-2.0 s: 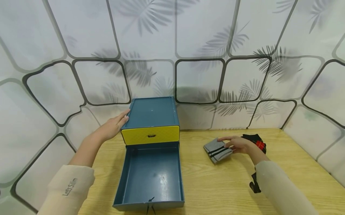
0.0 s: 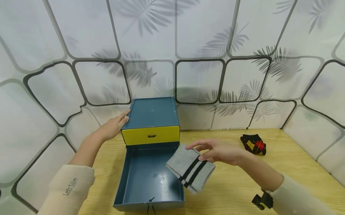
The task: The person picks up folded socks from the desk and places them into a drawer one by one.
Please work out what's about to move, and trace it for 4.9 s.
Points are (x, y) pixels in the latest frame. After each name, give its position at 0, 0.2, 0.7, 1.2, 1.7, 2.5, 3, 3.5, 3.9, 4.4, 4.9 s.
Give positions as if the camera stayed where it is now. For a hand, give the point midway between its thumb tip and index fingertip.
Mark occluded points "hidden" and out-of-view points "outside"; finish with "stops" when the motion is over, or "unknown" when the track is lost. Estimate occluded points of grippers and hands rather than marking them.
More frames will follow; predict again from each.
gray folded socks with black stripes: (190, 168) (177, 172) (156, 175) (154, 177) (154, 176) (155, 171) (155, 171) (155, 171) (155, 171) (155, 171) hidden
blue drawer with loop handle: (149, 205) (149, 205) (149, 205) (149, 205) (149, 205) (149, 206) (150, 205) (151, 187) (152, 174) (152, 163) (153, 155)
right hand: (193, 152) (181, 155) (158, 162) (156, 163) (156, 161) outside outside (154, 200) (154, 185) (156, 170) (156, 160)

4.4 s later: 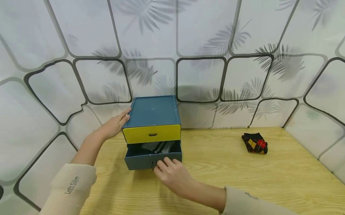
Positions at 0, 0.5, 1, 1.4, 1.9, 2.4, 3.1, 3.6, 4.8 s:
blue drawer with loop handle: (153, 161) (154, 153) (154, 149) stops
yellow drawer with loop handle: hidden (152, 162) (152, 162) (152, 162) (154, 161) (154, 161) (155, 169) (155, 178) (153, 203)
right hand: (157, 168) (157, 158) (157, 153) (152, 170) (155, 164) (156, 165) (158, 171) (158, 181) outside

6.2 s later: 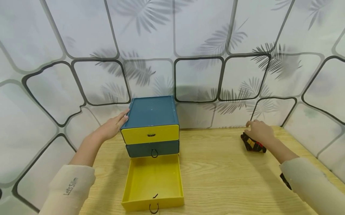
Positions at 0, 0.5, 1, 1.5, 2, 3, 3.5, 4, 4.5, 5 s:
black argyle folded socks: (253, 144) (253, 143) (253, 143) (253, 144) (249, 143) (227, 148) (205, 159) (180, 170) (161, 176) (156, 182)
right hand: (244, 129) (258, 143) (258, 142) (259, 141) (254, 139) (233, 142) (210, 151) (185, 160) (166, 166) (159, 172)

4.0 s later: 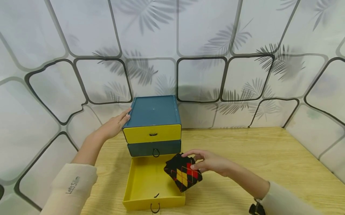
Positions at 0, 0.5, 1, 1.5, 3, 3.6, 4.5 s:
black argyle folded socks: (183, 172) (164, 177) (159, 183) (150, 169) (150, 169) (150, 169) hidden
yellow drawer with loop handle: (154, 203) (154, 203) (154, 203) (154, 203) (151, 189) (152, 175) hidden
right hand: (187, 161) (167, 166) (160, 172) (151, 182) (150, 195) (152, 175) unknown

